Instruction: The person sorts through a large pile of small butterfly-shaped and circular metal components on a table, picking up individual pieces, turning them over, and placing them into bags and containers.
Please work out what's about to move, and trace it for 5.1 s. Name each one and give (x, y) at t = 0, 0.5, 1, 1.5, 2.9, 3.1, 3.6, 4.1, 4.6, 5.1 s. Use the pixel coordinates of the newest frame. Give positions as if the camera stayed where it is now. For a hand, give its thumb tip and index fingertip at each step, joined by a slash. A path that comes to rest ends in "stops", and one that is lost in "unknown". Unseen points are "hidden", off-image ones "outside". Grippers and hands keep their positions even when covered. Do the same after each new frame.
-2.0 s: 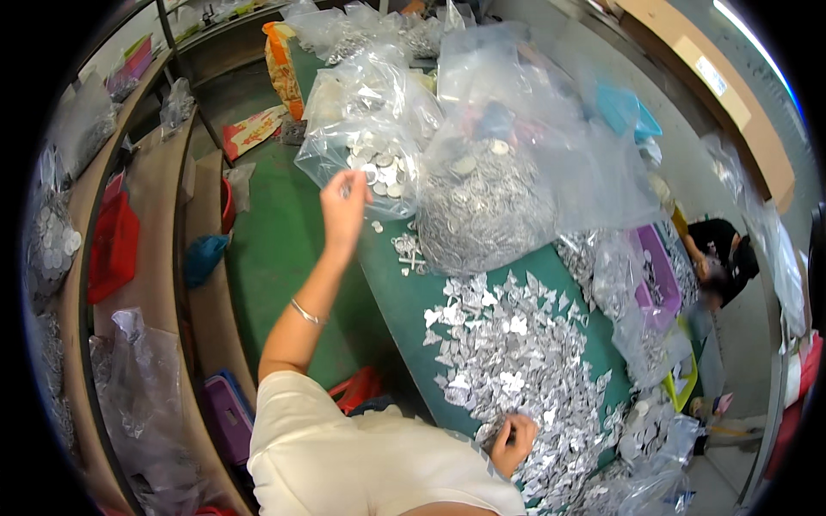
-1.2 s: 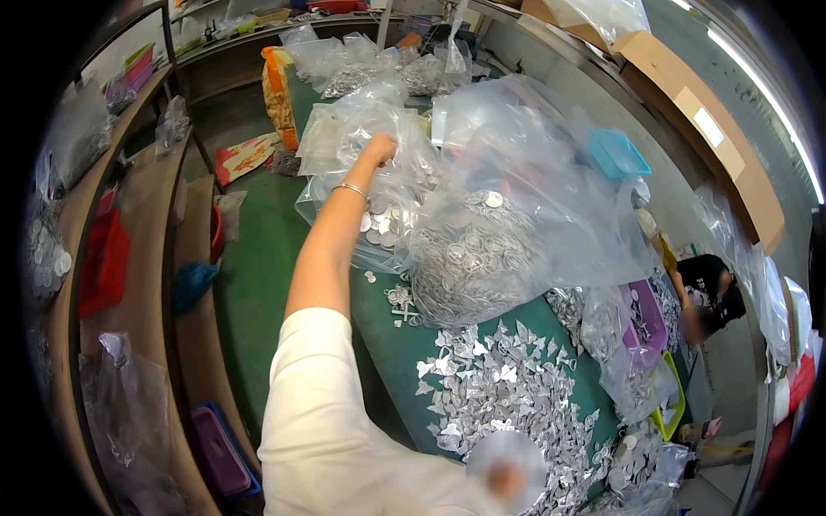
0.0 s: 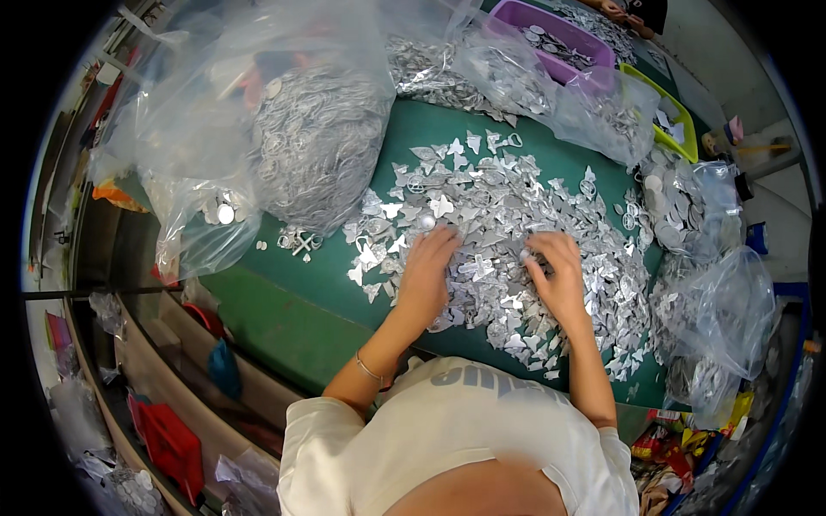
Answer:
bunch of round metal pieces: hidden (462, 286) (457, 309) hidden (452, 308) (452, 311) (472, 311) (485, 308) (499, 324) (498, 317)
ornate openwork metal pieces: hidden hidden hidden hidden hidden (534, 272) (568, 277) (523, 295) (523, 307) (523, 307)
left hand: (437, 266)/(460, 242) (464, 260)/(484, 257) (472, 290)/(485, 288) (465, 282)/(459, 260) (465, 276)/(466, 279) (465, 283)/(465, 291) (499, 307)/(497, 315) (513, 305)/(514, 312) (511, 303)/(513, 321) (521, 314)/(524, 310)
right hand: (524, 263)/(527, 243) (501, 279)/(499, 271) (534, 268)/(539, 261) (505, 251)/(510, 239) (502, 281)/(509, 272) (532, 279)/(541, 276) (569, 280)/(572, 273) (526, 309)/(533, 302) (526, 315)/(534, 305) (527, 318)/(530, 291)

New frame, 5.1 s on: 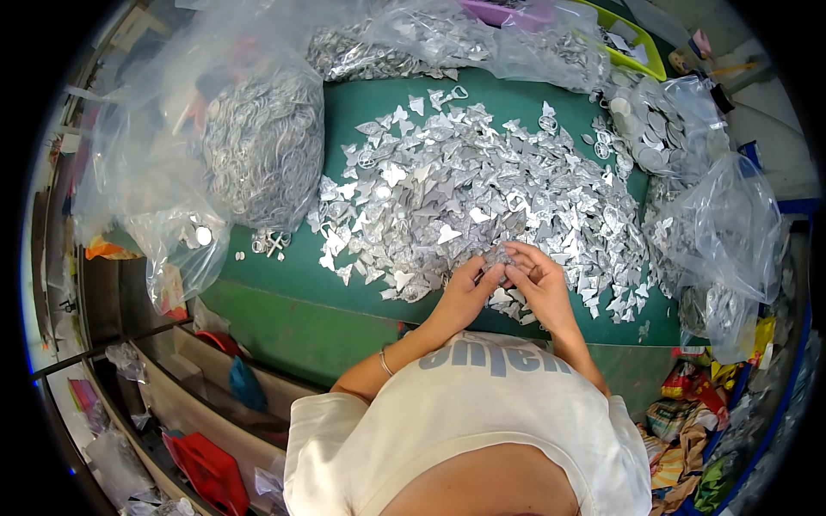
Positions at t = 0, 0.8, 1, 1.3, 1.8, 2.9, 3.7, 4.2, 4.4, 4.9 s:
ornate openwork metal pieces: (501, 259) (515, 255) (538, 261) (563, 261) (775, 323) (757, 242) (751, 227) (746, 215) (770, 229) (739, 235)
clear bag with a few metal parts: (727, 226) (727, 226) (727, 226) (727, 226) (727, 226) (696, 174) (634, 182) (689, 224) (715, 239) (721, 234)
left hand: (499, 267)/(504, 263) (503, 269)/(510, 258) (497, 265)/(506, 252) (494, 265)/(503, 254) (500, 278)/(508, 267) (503, 276)/(510, 264) (504, 279)/(510, 268) stops
right hand: (507, 270)/(506, 241) (524, 255)/(511, 242) (547, 256)/(536, 251) (573, 257)/(567, 250) (770, 325)/(770, 314) (754, 236)/(757, 233) (653, 197)/(654, 190) (745, 217)/(746, 205) (766, 236)/(766, 220) (739, 240)/(742, 230)

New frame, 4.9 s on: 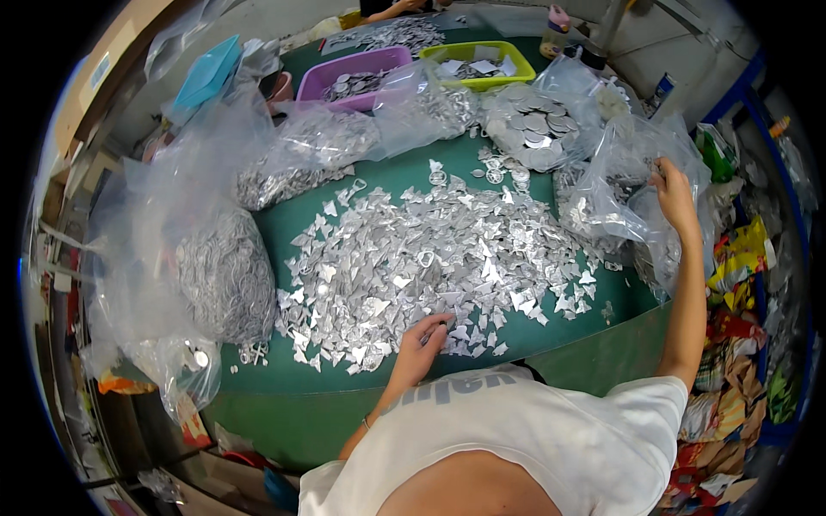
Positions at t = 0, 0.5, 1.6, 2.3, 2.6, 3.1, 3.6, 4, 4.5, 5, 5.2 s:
bunch of round metal pieces: (425, 337) (430, 336) (428, 354) (426, 365) (425, 371) (417, 367) (417, 367) (414, 367) (406, 369) stops
ornate openwork metal pieces: (656, 169) (556, 258) (625, 254) hidden hidden hidden hidden hidden hidden hidden hidden
small slender metal piece: hidden hidden hidden hidden hidden hidden (431, 246) (461, 247) (730, 160) hidden hidden
left hand: (446, 328)/(452, 318) (446, 330)/(453, 318) (445, 349)/(451, 337) (443, 351)/(450, 340) (439, 355)/(445, 346) (428, 351)/(435, 341) (425, 351)/(434, 341) (424, 353)/(431, 343) (416, 354)/(424, 346) stops
right hand: (657, 174)/(657, 162) (564, 257)/(548, 245) (620, 259)/(620, 247) (506, 288)/(509, 271) (473, 278)/(473, 254) (450, 278)/(442, 268) (432, 252)/(435, 238) (462, 241)/(466, 244) (733, 179)/(731, 176) (707, 143)/(706, 138) (643, 180)/(648, 161)

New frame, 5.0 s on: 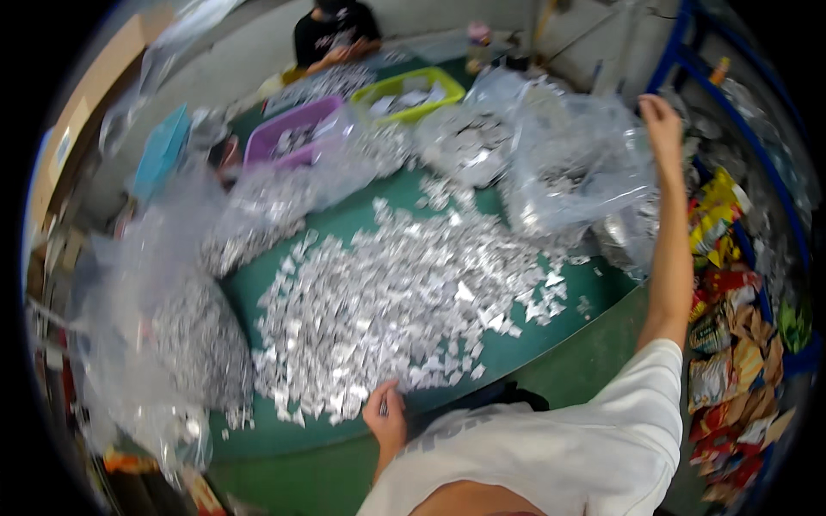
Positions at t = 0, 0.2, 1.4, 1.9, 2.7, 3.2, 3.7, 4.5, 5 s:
bunch of round metal pieces: (383, 406) (386, 410) (394, 409) (398, 410) (399, 408) (401, 407) (401, 406) (341, 328) (329, 313)
handful of silver metal pieces: hidden hidden hidden (420, 212) (426, 212) (414, 222) (413, 232) (376, 247) (364, 233)
left hand: (392, 390)/(397, 382) (394, 393)/(398, 384) (401, 392)/(405, 382) (404, 392)/(406, 382) (405, 391)/(407, 381) (405, 390)/(409, 381) (406, 389)/(408, 379) (347, 312)/(351, 304) (305, 286)/(301, 277)
right hand: (644, 105)/(642, 101) (576, 158)/(575, 137) (412, 224)/(409, 206) (409, 211)/(405, 206) (423, 194)/(409, 200) (402, 236)/(410, 228) (400, 244)/(415, 230) (374, 260)/(381, 251) (350, 251)/(351, 247)

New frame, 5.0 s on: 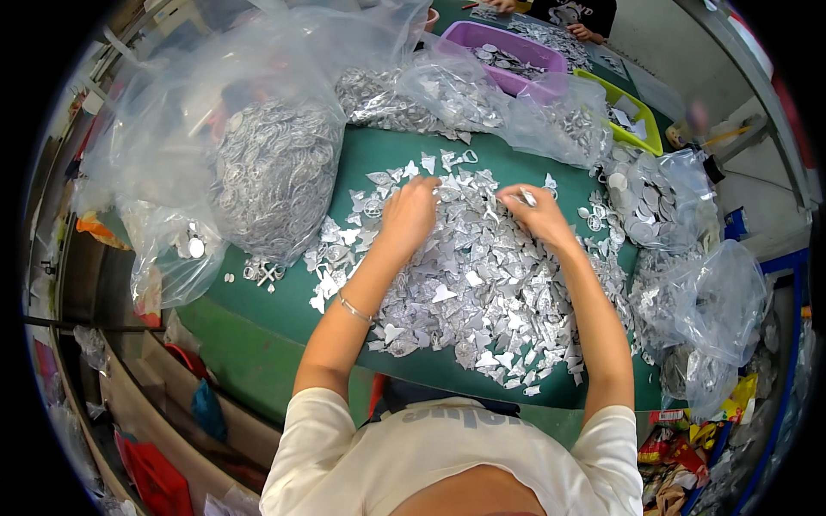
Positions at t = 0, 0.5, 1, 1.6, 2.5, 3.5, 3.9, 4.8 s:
bunch of round metal pieces: (452, 245) (449, 223) (446, 202) (434, 211) hidden hidden hidden hidden
handful of silver metal pieces: (527, 197) (505, 176) (490, 221) (535, 289) (547, 349) (533, 346) (529, 353) (522, 348)
large clear bag of metal rings: (271, 164) (271, 164) (271, 164) (271, 164) (273, 156) (278, 143) (255, 158) (265, 152)
left hand: (435, 197)/(436, 185) (435, 200)/(437, 194) (467, 203)/(473, 194) (432, 183)/(447, 194) (194, 33)/(207, 27) (218, 104)/(222, 93) (119, 196)/(105, 186) (183, 242)/(179, 228)
right hand: (503, 201)/(503, 197) (501, 175)/(500, 183) (486, 198)/(480, 194) (540, 252)/(532, 250) (557, 316)/(550, 316) (543, 315)/(539, 317) (538, 320)/(536, 323) (527, 316)/(527, 318)

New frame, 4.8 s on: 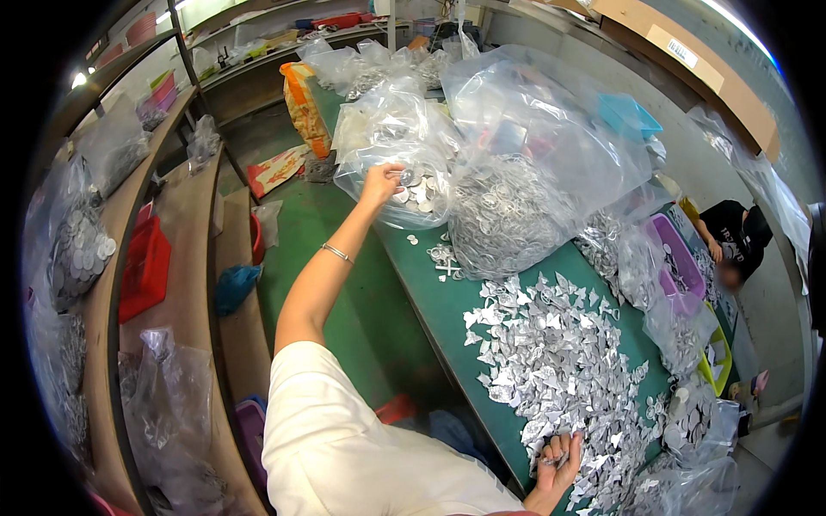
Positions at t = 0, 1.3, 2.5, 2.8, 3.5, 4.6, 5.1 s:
handful of silver metal pieces: (556, 458) (557, 458) (609, 509) outside hidden hidden hidden
large clear bag of metal rings: (510, 193) (526, 201) (540, 211) stops
left hand: (399, 180)/(405, 169) (483, 114)/(483, 112) (509, 345)/(522, 341) (502, 366)/(516, 365) (547, 388)/(564, 380) (580, 413)/(586, 405) (590, 415)/(590, 413)
right hand: (578, 438)/(576, 440) (576, 443)/(572, 440) (620, 504)/(624, 493) outside outside (605, 424)/(616, 417) (609, 452)/(604, 452)

